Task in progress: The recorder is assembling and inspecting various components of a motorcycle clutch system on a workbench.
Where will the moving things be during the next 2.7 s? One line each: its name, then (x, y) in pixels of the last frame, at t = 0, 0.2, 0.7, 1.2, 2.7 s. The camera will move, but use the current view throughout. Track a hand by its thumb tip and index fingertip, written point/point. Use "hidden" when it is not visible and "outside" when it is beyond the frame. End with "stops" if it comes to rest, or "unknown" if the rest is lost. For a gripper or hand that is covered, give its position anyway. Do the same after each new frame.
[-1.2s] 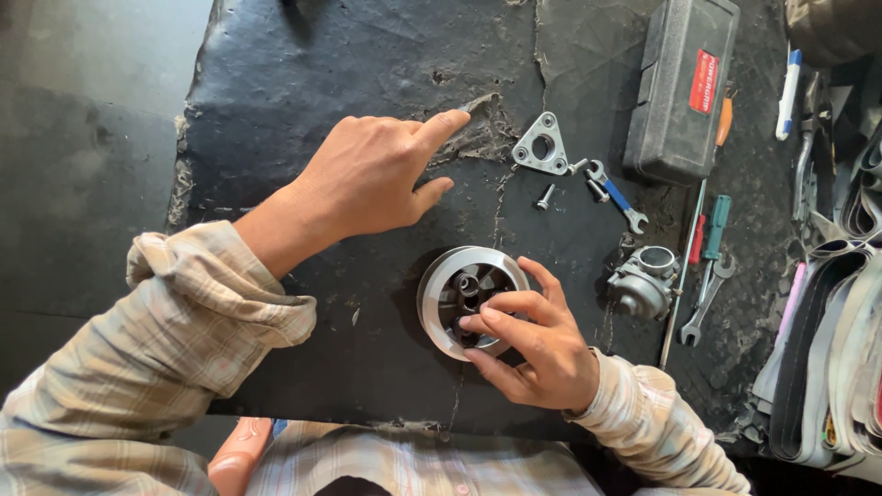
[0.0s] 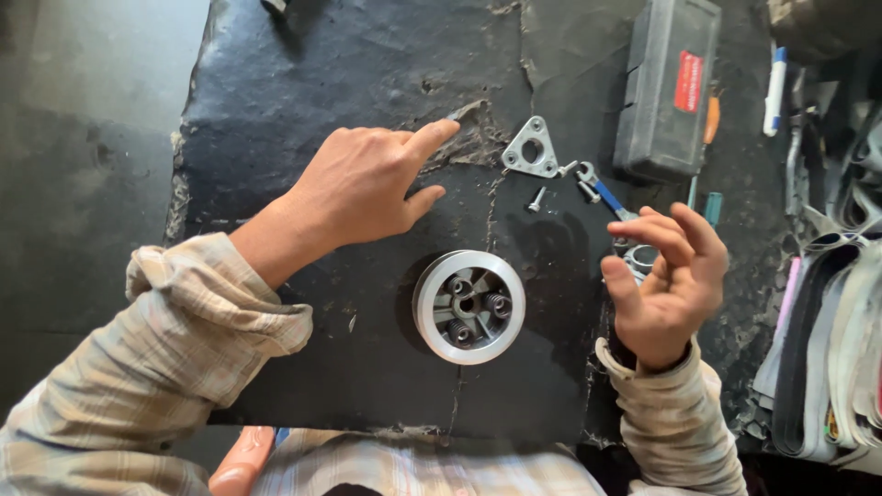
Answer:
triangular metal clutch lifter plate: (531, 149) (531, 149) (534, 165) (574, 246) (528, 301)
left hand: (434, 195)/(446, 122) (435, 197)/(446, 124) (426, 181)/(433, 111) (427, 176)/(432, 105) (477, 287)/(511, 219)
right hand: (610, 266)/(682, 219) (605, 238)/(663, 186) (535, 201)/(555, 95) (566, 273)/(625, 170) (524, 323)/(571, 252)

